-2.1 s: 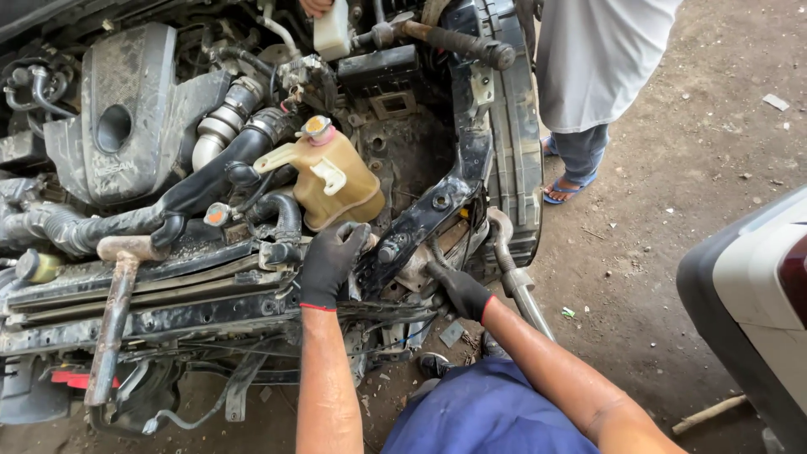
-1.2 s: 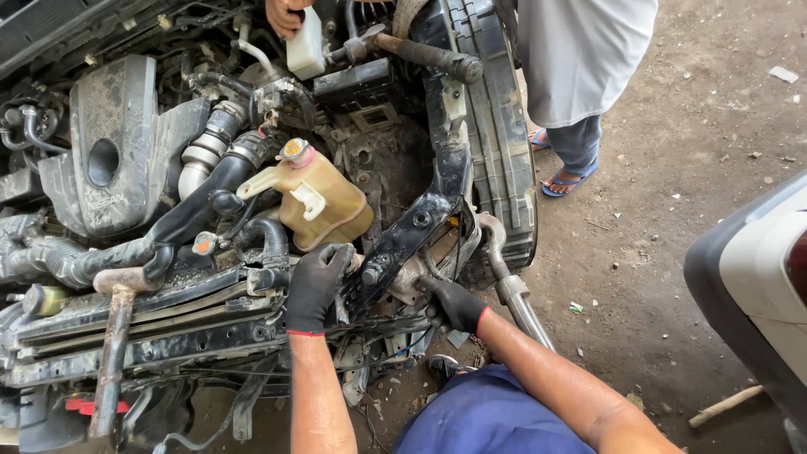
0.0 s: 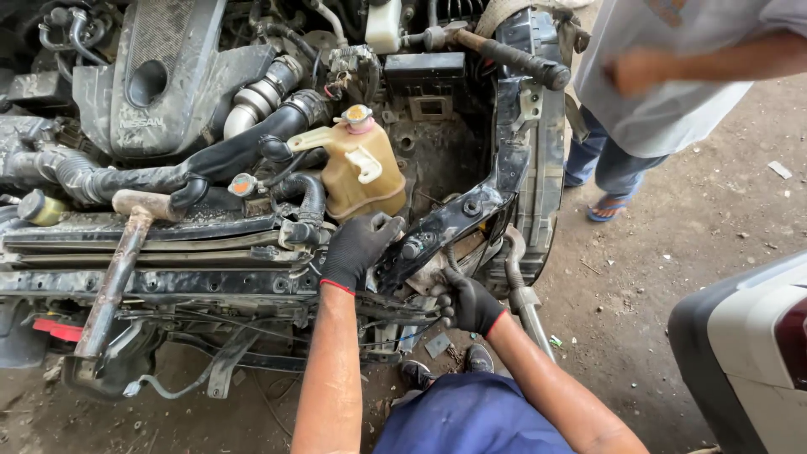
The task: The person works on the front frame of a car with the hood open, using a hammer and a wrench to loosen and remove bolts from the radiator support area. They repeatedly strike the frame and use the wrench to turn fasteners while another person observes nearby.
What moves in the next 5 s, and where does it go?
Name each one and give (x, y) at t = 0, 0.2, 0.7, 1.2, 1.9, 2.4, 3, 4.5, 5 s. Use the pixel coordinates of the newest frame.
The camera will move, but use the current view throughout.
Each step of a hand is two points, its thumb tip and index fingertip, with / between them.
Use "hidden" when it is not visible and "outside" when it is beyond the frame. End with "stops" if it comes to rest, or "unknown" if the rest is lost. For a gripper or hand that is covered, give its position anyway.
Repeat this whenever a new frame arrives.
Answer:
left hand: (401, 220)/(395, 232) (401, 223)/(396, 232) (400, 222)/(392, 233) (400, 224)/(394, 236) (391, 224)/(385, 235) stops
right hand: (451, 266)/(437, 293) (441, 273)/(438, 283) (438, 273)/(438, 289) (439, 281)/(439, 280) (434, 281)/(446, 281) (433, 280)/(445, 288) (439, 269)/(436, 296) (429, 279)/(442, 281) (434, 272)/(442, 287)

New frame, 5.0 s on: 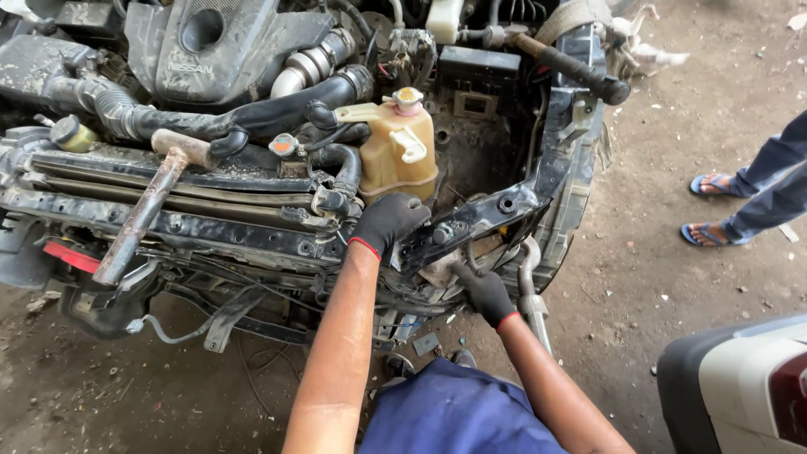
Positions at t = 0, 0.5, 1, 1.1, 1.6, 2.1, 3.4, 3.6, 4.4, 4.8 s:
left hand: (426, 209)/(416, 214) (427, 209)/(415, 216) (427, 212)/(416, 216) (426, 213)/(417, 216) (427, 213)/(417, 218) (426, 216)/(417, 222) (436, 207)/(419, 219) (436, 208)/(415, 222) (434, 203)/(420, 220) (445, 219)/(417, 233)
right hand: (456, 262)/(459, 278) (460, 258)/(455, 279) (465, 254)/(453, 282) (457, 260)/(451, 282) (453, 263)/(452, 279) (454, 268)/(453, 280) (427, 245)/(424, 236) (429, 247)/(425, 237) (424, 250)/(417, 240) (414, 256)/(411, 240)

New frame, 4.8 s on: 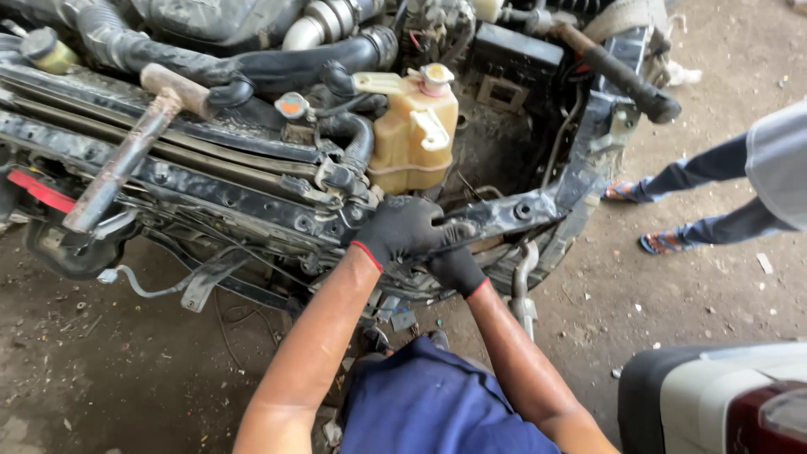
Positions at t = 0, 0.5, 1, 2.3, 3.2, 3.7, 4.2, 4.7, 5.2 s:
right hand: (419, 252)/(418, 235) (469, 258)/(472, 268) (460, 262)/(459, 258) (418, 255)/(414, 237) (418, 260)/(417, 236) (468, 254)/(468, 250) (457, 245)/(455, 231) (457, 245)/(460, 234) (452, 246)/(451, 230)

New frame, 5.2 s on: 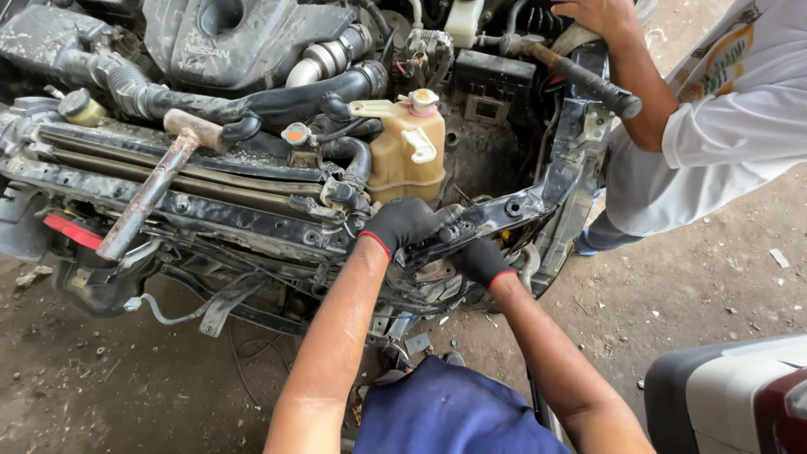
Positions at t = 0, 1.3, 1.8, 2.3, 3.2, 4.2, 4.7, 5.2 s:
left hand: (458, 213)/(428, 232) (448, 217)/(413, 231) (443, 212)/(411, 233) (439, 212)/(411, 227) (440, 211)/(411, 225) (439, 211)/(413, 225) (439, 209)/(417, 219) (416, 208)/(396, 223)
right hand: (448, 247)/(446, 234) (415, 257)/(409, 232) (435, 255)/(435, 248) (457, 249)/(459, 244) (449, 251)/(446, 234) (447, 241)/(445, 239) (459, 246)/(458, 238) (242, 260)/(172, 227)

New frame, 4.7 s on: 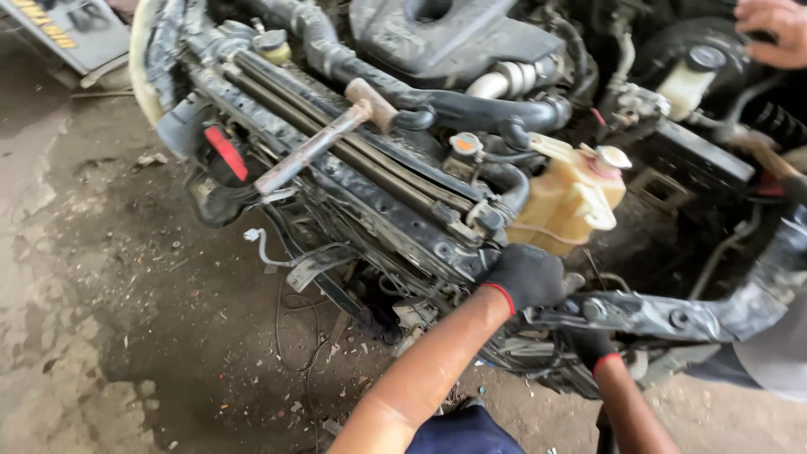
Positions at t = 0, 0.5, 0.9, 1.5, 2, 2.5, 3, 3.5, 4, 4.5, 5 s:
left hand: (579, 282)/(545, 280) (555, 271)/(521, 274) (577, 295)/(535, 295) (584, 295)/(536, 294) stops
right hand: (560, 319)/(561, 310) (414, 268)/(375, 215) (560, 372)/(550, 351) (568, 335)/(566, 317) (565, 331)/(560, 319) (565, 347)/(571, 324) (563, 328)/(562, 316) (567, 327)/(565, 316) stops

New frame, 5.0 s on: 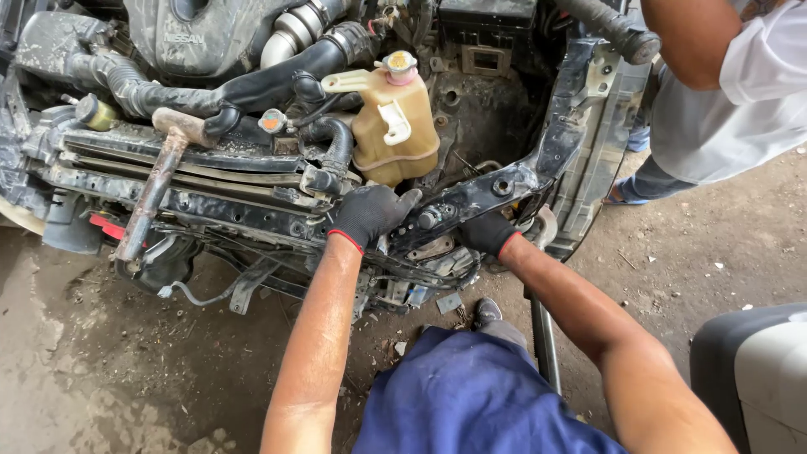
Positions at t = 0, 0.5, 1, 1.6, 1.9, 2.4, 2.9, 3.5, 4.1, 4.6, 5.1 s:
left hand: (418, 193)/(389, 210) (418, 190)/(391, 209) (417, 194)/(402, 206) (418, 193)/(401, 206) (263, 158)/(262, 144) (125, 84)/(128, 83) (411, 179)/(392, 193) (430, 177)/(401, 202) (425, 175)/(393, 201) (422, 177)/(391, 198) (421, 180)/(393, 200)
right hand: (452, 222)/(442, 208) (448, 220)/(444, 208) (445, 234)/(440, 222) (446, 225)/(440, 218) (446, 223)/(447, 220) (482, 225)/(488, 217) (470, 225)/(472, 220) (462, 208)/(456, 196) (462, 212)/(457, 199) (456, 214)/(450, 201) (448, 207)/(444, 200)

